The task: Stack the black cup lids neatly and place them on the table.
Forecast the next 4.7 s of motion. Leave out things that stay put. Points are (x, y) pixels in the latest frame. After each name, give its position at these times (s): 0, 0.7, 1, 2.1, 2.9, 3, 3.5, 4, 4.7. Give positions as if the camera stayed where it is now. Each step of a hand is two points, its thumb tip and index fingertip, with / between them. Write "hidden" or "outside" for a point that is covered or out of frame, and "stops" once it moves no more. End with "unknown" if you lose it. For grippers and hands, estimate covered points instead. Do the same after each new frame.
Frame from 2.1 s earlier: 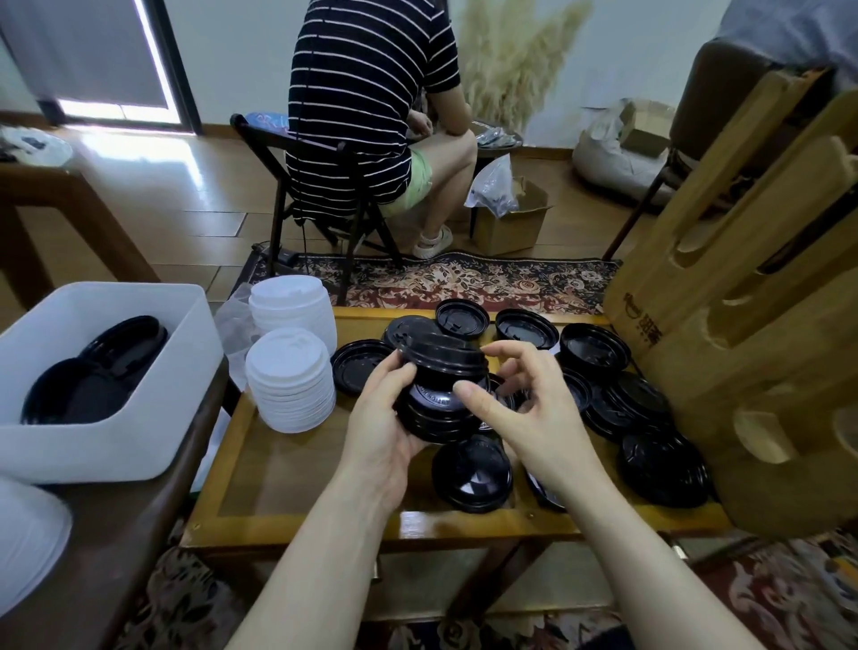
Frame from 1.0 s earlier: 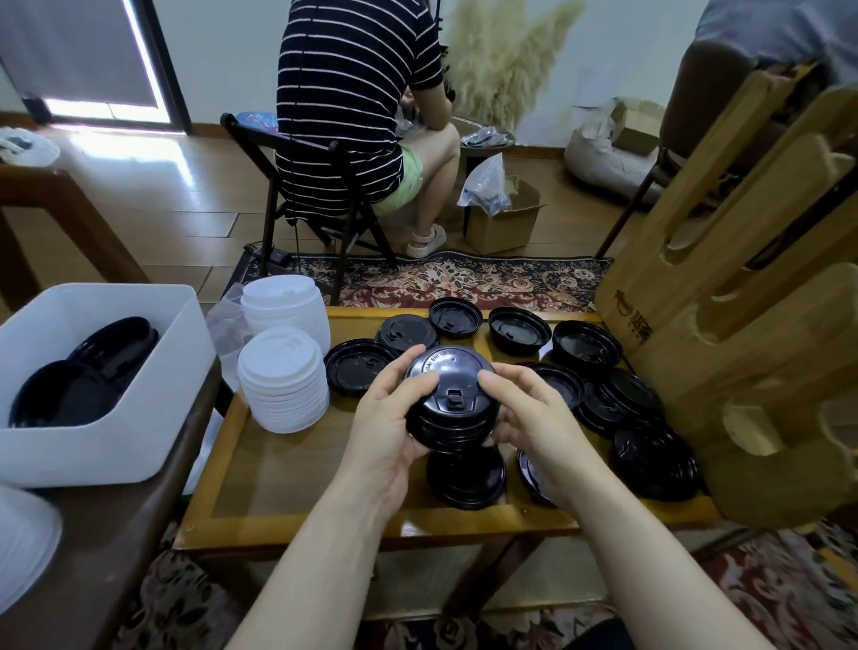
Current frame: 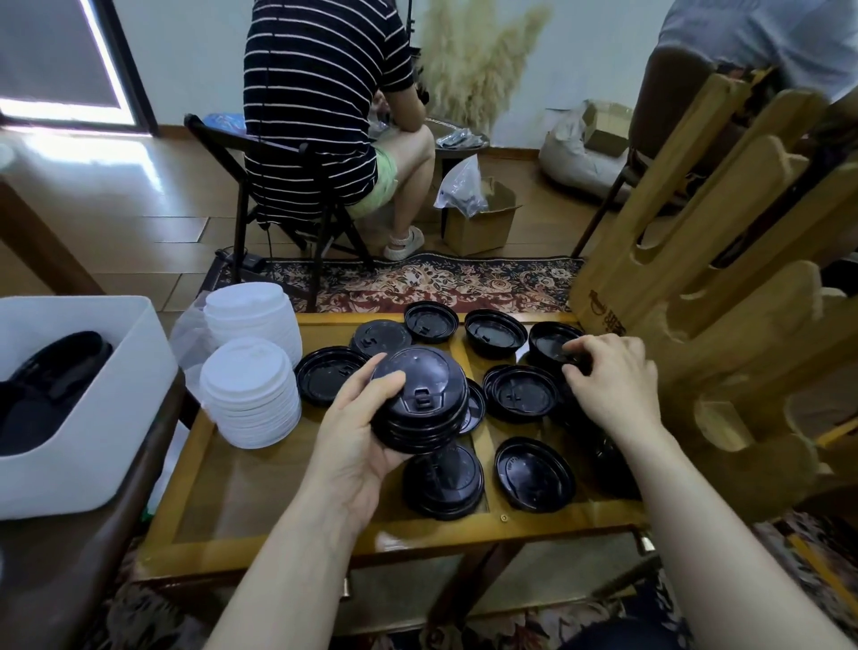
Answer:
stack of black cup lids: (420, 415) (419, 406) (403, 412) (405, 416) (409, 430) (408, 431) (400, 413) (404, 411) (372, 397)
black cup lid: (420, 385) (418, 376) (402, 382) (400, 395) hidden hidden hidden hidden hidden
black cup lid: (554, 344) (553, 312) (486, 382) (465, 366) (413, 391) (413, 389) (398, 375) (402, 378) (369, 366)
black cup lid: (520, 391) (520, 391) (520, 391) (520, 391) (520, 391) (520, 391) (520, 391) (520, 391) (483, 393)
left hand: (411, 378)/(400, 349) (399, 369)/(397, 345) (384, 375)/(384, 354) (386, 374)/(402, 359) (385, 365)/(414, 373) (384, 362)/(415, 371) (379, 370)/(398, 350) (394, 383)/(389, 352) (364, 374)/(355, 347)
right hand: (568, 360)/(568, 344) (569, 326)/(568, 323) (491, 401)/(498, 398) (492, 344)/(467, 338) (395, 429)/(410, 332) (408, 431)/(411, 335) (437, 380)/(428, 359) (436, 382)/(431, 359) (485, 429)/(477, 388)

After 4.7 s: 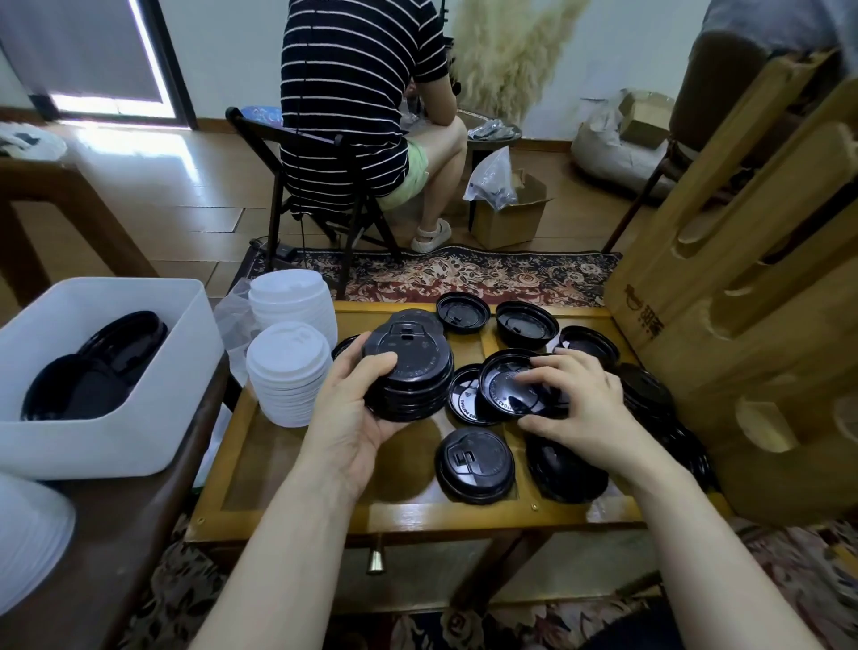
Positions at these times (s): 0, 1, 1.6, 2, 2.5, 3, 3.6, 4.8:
stack of black cup lids: (408, 382) (427, 390) (433, 394) (465, 405) (447, 400) (439, 402) (424, 385) (436, 393)
black cup lid: (408, 351) (426, 365) (427, 363) hidden hidden hidden hidden hidden
black cup lid: (517, 382) (511, 356) (488, 371) (472, 370) (448, 362) (442, 367) (422, 347) (430, 365)
black cup lid: (526, 323) (526, 323) (526, 323) (526, 323) (526, 323) (526, 323) (520, 319) (504, 317)
left hand: (401, 359)/(391, 333) (419, 363)/(409, 337) (433, 358)/(421, 336) (462, 363)/(447, 344) (431, 360)/(424, 340) (436, 371)/(418, 331) (404, 354)/(404, 322) (424, 356)/(409, 329)
right hand: (517, 418)/(510, 378) (541, 331)/(520, 324) (503, 332)/(492, 334) (498, 346)/(496, 338) (478, 360)/(471, 352) (468, 364)/(465, 356) (522, 338)/(519, 335) (538, 319)/(521, 315)

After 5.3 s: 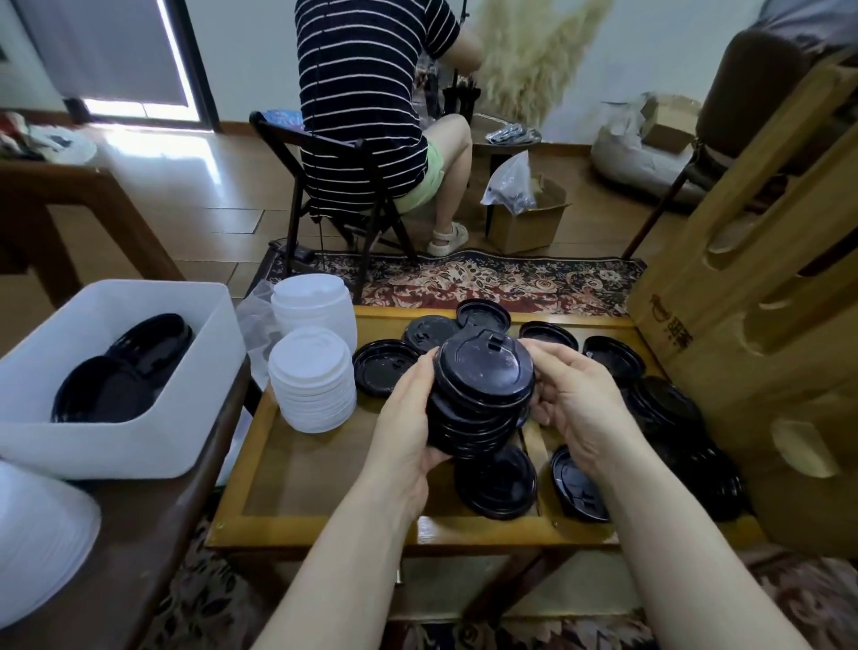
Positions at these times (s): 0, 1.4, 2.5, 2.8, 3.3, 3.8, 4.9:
stack of black cup lids: (472, 422) (468, 427) (549, 475) (518, 446) (436, 393) (423, 393) (441, 401)
black cup lid: (485, 366) (464, 389) (524, 409) (502, 394) (437, 362) (418, 354) hidden
black cup lid: (713, 482) (713, 482) (711, 441) (642, 376) (503, 317) (485, 340) (449, 355)
left hand: (433, 351)/(454, 348) (460, 380)/(452, 356) (504, 398)/(505, 379) (483, 384)/(475, 357) (429, 356)/(416, 335) (412, 353)/(404, 334) (419, 337)/(429, 339)
right hand: (519, 349)/(508, 349) (492, 377)/(476, 371) (733, 465)/(719, 457) (675, 384)/(650, 366) (544, 306)/(522, 308) (512, 378)/(504, 312) (462, 385)/(481, 339)

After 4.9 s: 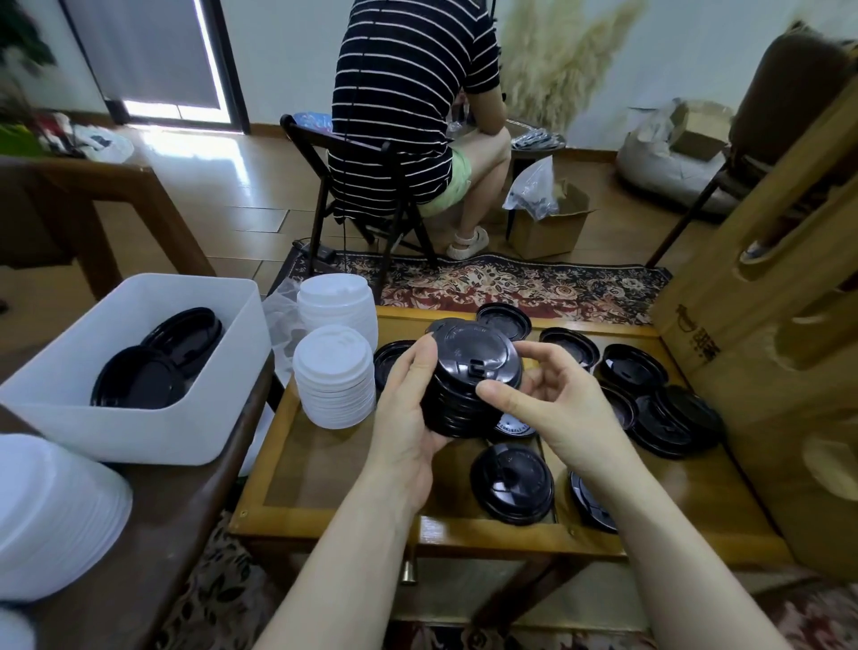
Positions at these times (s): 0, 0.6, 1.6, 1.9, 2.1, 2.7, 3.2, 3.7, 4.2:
stack of black cup lids: (464, 402) (468, 408) (355, 471) (328, 476) (325, 470) (321, 457) stops
black cup lid: (473, 357) (470, 373) (347, 434) (322, 444) (318, 437) (323, 431) stops
black cup lid: (390, 362) (390, 362) (390, 362) (390, 362) (390, 362) (390, 362) (462, 362) (480, 395) (463, 415)
left hand: (442, 338)/(450, 341) (455, 360)/(450, 349) (324, 412)/(335, 397) (321, 448)/(301, 409) (307, 438)/(289, 403) (358, 382)/(354, 348) (448, 415)/(421, 359) (473, 402)/(463, 387) (457, 408)/(452, 393)
right hand: (483, 388)/(503, 343) (494, 378)/(474, 381) (372, 434)/(368, 422) (351, 445)/(357, 418) (350, 456)/(354, 415) (441, 389)/(435, 349) (479, 379)/(488, 379) (516, 381)/(506, 391) (452, 363)/(446, 303)

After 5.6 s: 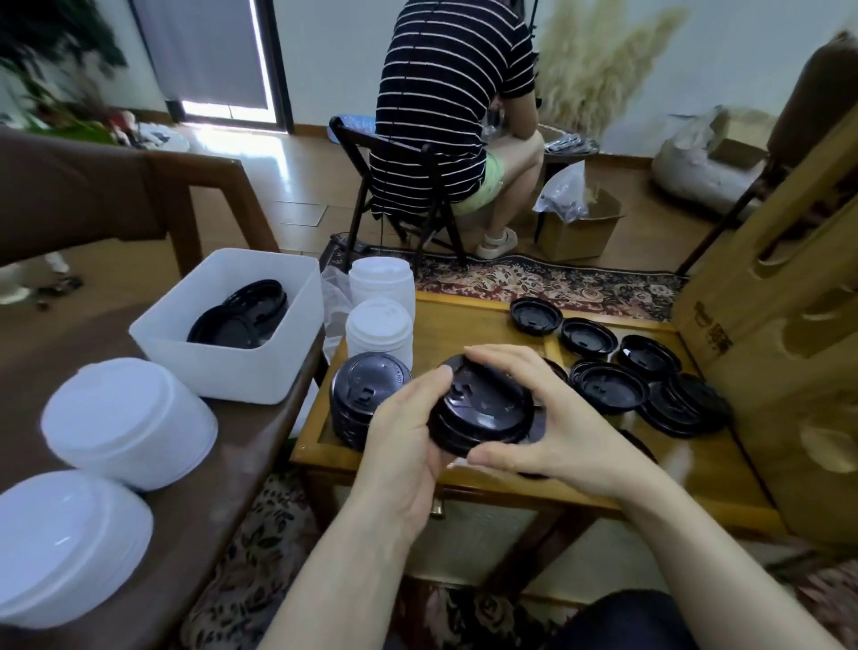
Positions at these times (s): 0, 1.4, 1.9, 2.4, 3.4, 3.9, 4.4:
black cup lid: (483, 397) (371, 376) (364, 373) stops
small black cup lid: (529, 437) (529, 437) (529, 437) (529, 437) (525, 408) (524, 406) (504, 378)
small black cup lid: (638, 445) (638, 445) (638, 445) (638, 445) (610, 440) (614, 396) (546, 368)
left hand: (455, 378)/(476, 374) (328, 363)/(338, 346) (344, 366)/(337, 337) (499, 387)/(489, 340) (542, 445)/(519, 373) (516, 402)/(513, 386) (506, 362)/(511, 371)
right hand: (468, 451)/(465, 352) (381, 405)/(379, 353) (375, 408)/(393, 344) (563, 407)/(573, 364) (579, 478)/(608, 395) (612, 395)/(619, 383) (527, 404)/(554, 377)

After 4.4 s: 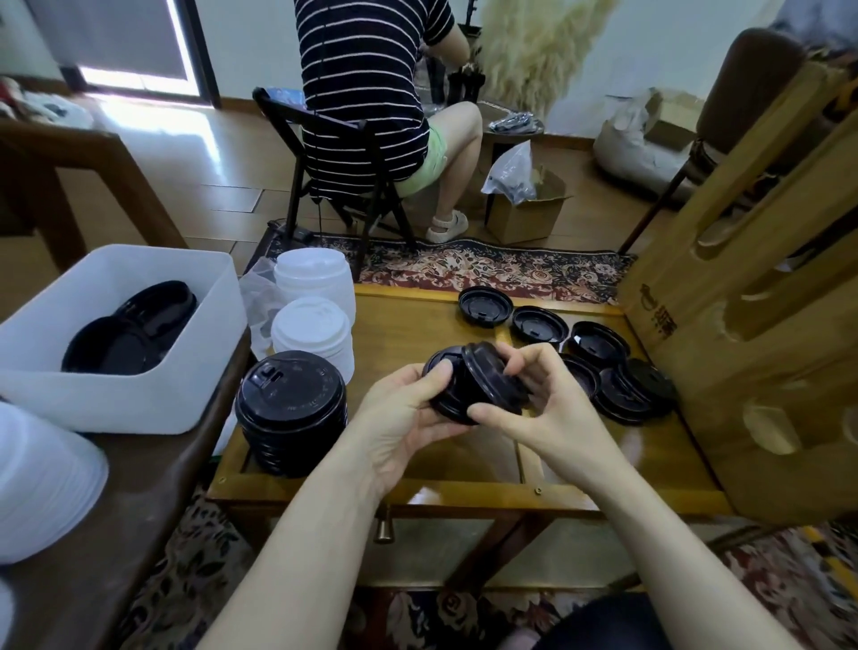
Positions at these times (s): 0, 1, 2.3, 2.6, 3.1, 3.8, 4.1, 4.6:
small black cup lid: (450, 385) (450, 393) (439, 399) (430, 400) (429, 395) (463, 400) (467, 406) (458, 399)
small black cup lid: (493, 377) (463, 375) (440, 381) (431, 383) (431, 377) hidden hidden hidden
small black cup lid: (485, 374) (485, 374) (485, 374) (483, 374) (508, 334) (472, 375) (468, 377) (458, 373)
left hand: (452, 366)/(458, 374) (431, 345)/(457, 359) (428, 368)/(436, 378) (432, 367)/(430, 373) (429, 368)/(421, 367) (432, 367)/(455, 364) (451, 357)/(460, 366) (449, 361)/(456, 361)
right hand: (475, 416)/(504, 380) (437, 396)/(463, 350) (497, 358)/(506, 316) (468, 400)/(482, 331) (504, 346)/(509, 327) (484, 347)/(488, 376) (478, 352)/(490, 372) (475, 374)/(475, 358)

